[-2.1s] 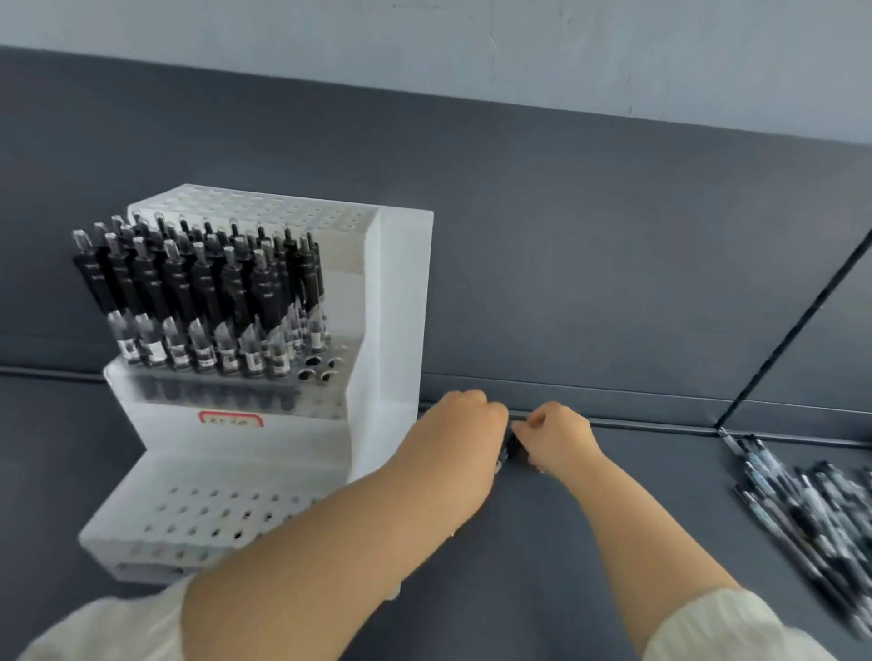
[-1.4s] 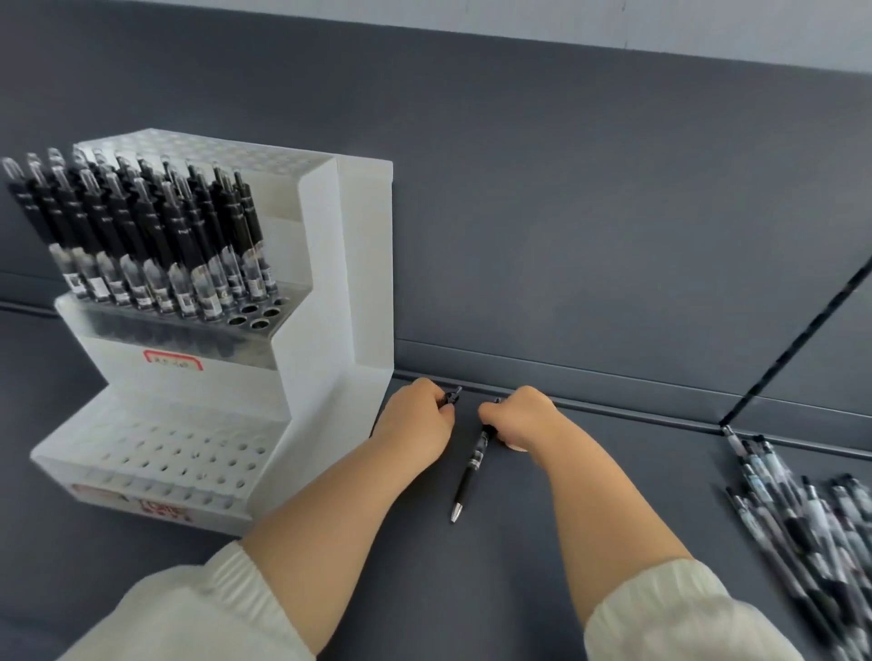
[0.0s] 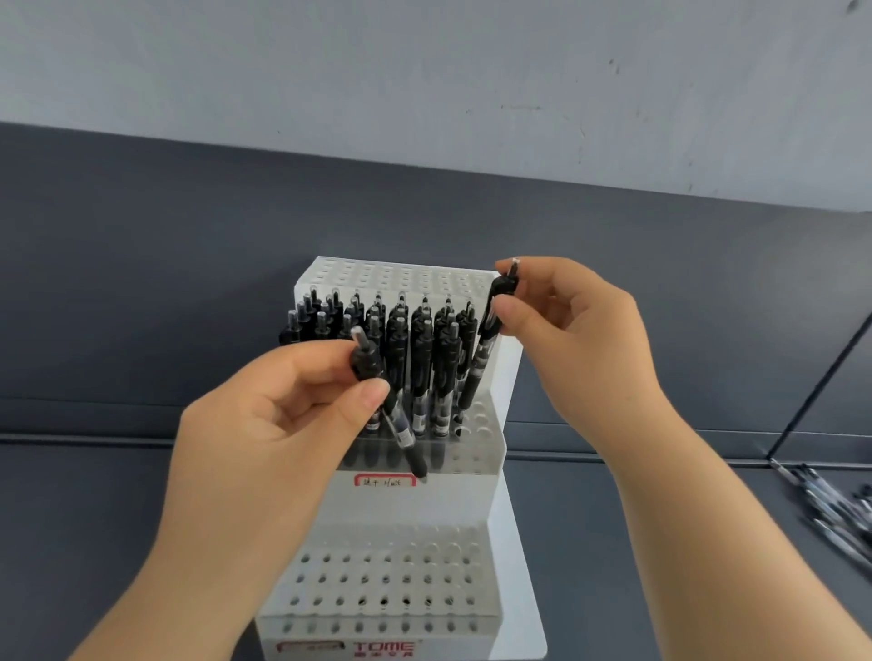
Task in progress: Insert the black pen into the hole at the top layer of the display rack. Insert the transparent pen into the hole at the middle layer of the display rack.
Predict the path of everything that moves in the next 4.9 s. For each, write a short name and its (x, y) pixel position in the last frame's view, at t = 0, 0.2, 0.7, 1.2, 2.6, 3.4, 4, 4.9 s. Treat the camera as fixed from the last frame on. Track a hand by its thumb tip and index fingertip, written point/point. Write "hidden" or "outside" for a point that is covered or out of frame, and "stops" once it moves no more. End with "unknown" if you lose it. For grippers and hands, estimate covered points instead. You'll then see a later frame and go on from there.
black retractable pen: (390, 405) (408, 384) (479, 324) (474, 347) (473, 378) stops
black retractable pen: (486, 341) (473, 360) hidden hidden hidden hidden hidden hidden
left hand: (387, 388)/(381, 353) (411, 363)/(408, 330) (495, 283)/(500, 257) (492, 306)/(501, 276) (473, 527)/(479, 502) outside outside outside
right hand: (493, 297)/(492, 265) (477, 320)/(474, 289) (494, 333)/(497, 320) (499, 349)/(499, 340) (529, 531)/(526, 507) outside outside outside

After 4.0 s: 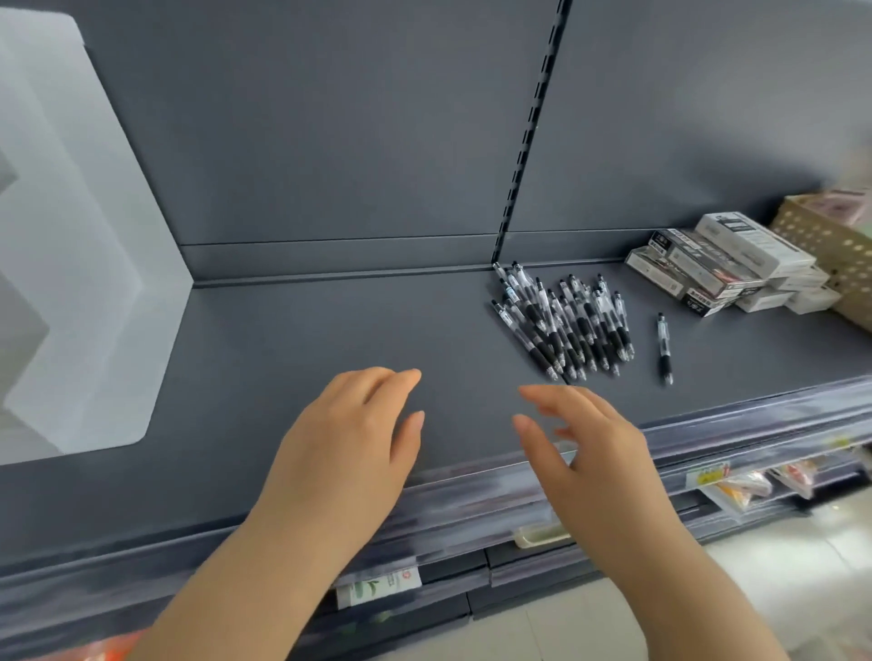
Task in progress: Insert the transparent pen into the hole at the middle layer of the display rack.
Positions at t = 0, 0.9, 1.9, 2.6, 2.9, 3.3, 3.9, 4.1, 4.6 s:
transparent pen with black grip: (525, 339) (525, 339) (529, 314) (293, 361) (264, 355) (168, 343) outside outside outside
transparent pen with black grip: (664, 349) (664, 349) (654, 309) (378, 342) (342, 329) (260, 315) outside outside outside
left hand: (410, 429)/(409, 385) (547, 313)/(531, 306) (526, 305)/(515, 302) (305, 351)/(301, 334) (285, 351)/(267, 328) (185, 341)/(150, 281) outside outside outside
right hand: (517, 418)/(511, 384) (631, 306)/(629, 304) (632, 289)/(619, 271) (381, 325)/(380, 316) (353, 310)/(351, 305) (285, 292)/(267, 282) outside outside outside

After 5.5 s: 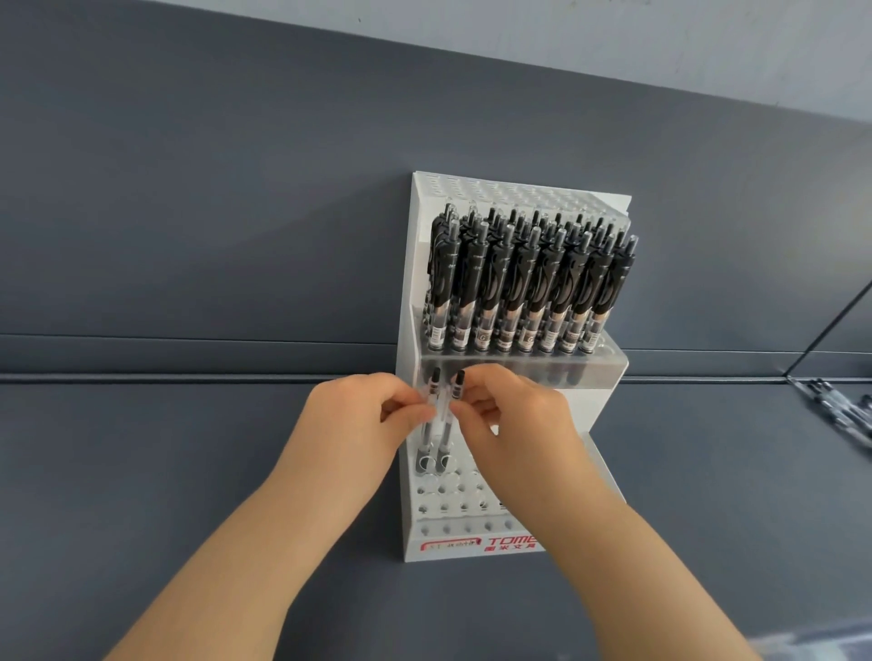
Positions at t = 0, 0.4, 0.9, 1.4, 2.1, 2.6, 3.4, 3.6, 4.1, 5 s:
transparent pen with black grip: hidden hidden hidden hidden hidden hidden (856, 448) (865, 456) outside outside
left hand: (435, 402)/(433, 400) (424, 418)/(416, 424) (547, 496)/(534, 487) (854, 603)/(843, 540) (869, 528)/(851, 480) outside/(862, 452) (856, 439)/(827, 435) (863, 434)/(845, 454) outside outside
right hand: (454, 400)/(454, 385) (459, 388)/(459, 392) (559, 439)/(557, 416) outside outside outside outside outside outside outside

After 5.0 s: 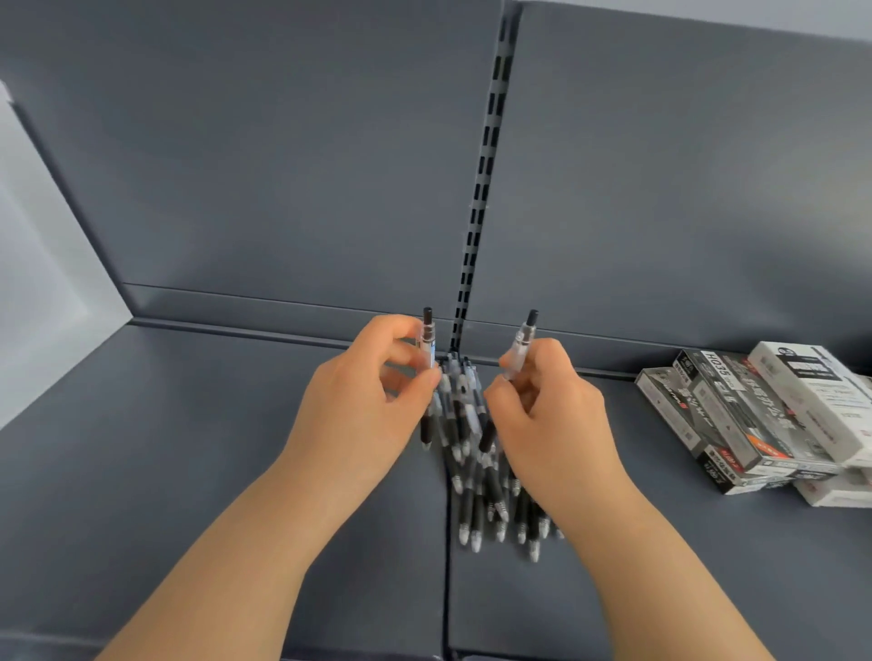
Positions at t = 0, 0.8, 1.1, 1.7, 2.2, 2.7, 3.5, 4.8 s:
transparent pen with black grip: (428, 375) outside outside outside outside outside outside outside
transparent pen with black grip: (507, 382) outside outside outside outside outside outside outside
left hand: (438, 367)/(437, 336) (42, 364)/(28, 343) outside outside outside outside outside outside
right hand: (496, 378)/(503, 376) (148, 365)/(133, 353) (87, 367)/(49, 372) outside outside outside outside outside/(11, 450)

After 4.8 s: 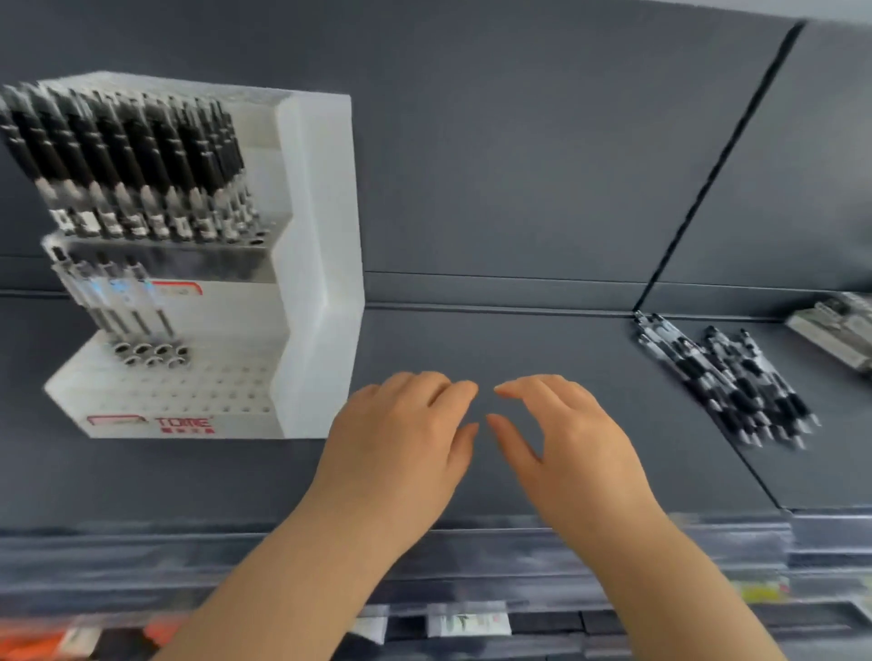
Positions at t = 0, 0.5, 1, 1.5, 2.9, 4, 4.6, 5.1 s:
transparent pen with black grip: hidden hidden hidden hidden (765, 342) (535, 385) (357, 367) (95, 296)
transparent pen with black grip: hidden hidden hidden (801, 393) (795, 338) (583, 374) (454, 356) (210, 299)
left hand: (465, 433)/(462, 397) (593, 461)/(588, 417) (653, 437)/(652, 399) (803, 441)/(794, 408) (776, 359)/(762, 359) (561, 397)/(570, 398) (382, 358)/(367, 355) (117, 285)/(105, 284)
right hand: (490, 419)/(500, 393) (635, 441)/(627, 412) (722, 407)/(713, 382) (810, 389)/(814, 394) (801, 362)/(812, 368) (575, 416)/(583, 403) (442, 375)/(439, 371) (207, 295)/(200, 304)

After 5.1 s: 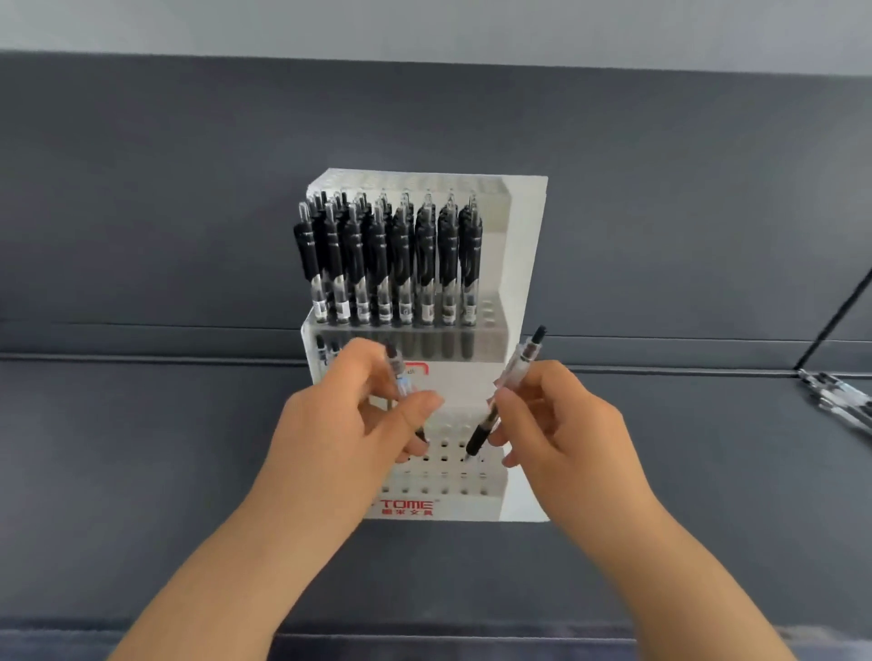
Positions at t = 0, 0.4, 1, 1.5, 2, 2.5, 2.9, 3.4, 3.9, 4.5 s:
transparent pen with black grip: (407, 394) (398, 366) (401, 360) (399, 358) (402, 358) (411, 385) (412, 385) (408, 386) (407, 405) (407, 405)
transparent pen with black grip: (504, 393) (448, 361) (431, 384) (430, 380) (429, 381) (431, 383) (428, 388) (432, 386) (427, 391) (427, 391)
left hand: (440, 385)/(413, 381) (442, 361)/(397, 353) (440, 362)/(400, 347) (433, 350)/(397, 326) (438, 352)/(399, 327) (432, 349)/(405, 330) (407, 360)/(416, 342) (412, 348)/(413, 346) (409, 358)/(412, 355) (860, 522)/(806, 495)
right hand: (498, 388)/(495, 398) (442, 360)/(450, 348) (432, 348)/(433, 331) (442, 335)/(429, 331) (446, 335)/(430, 332) (446, 337)/(429, 334) (449, 343)/(426, 327) (463, 348)/(438, 330) (467, 365)/(448, 337) outside/(840, 469)

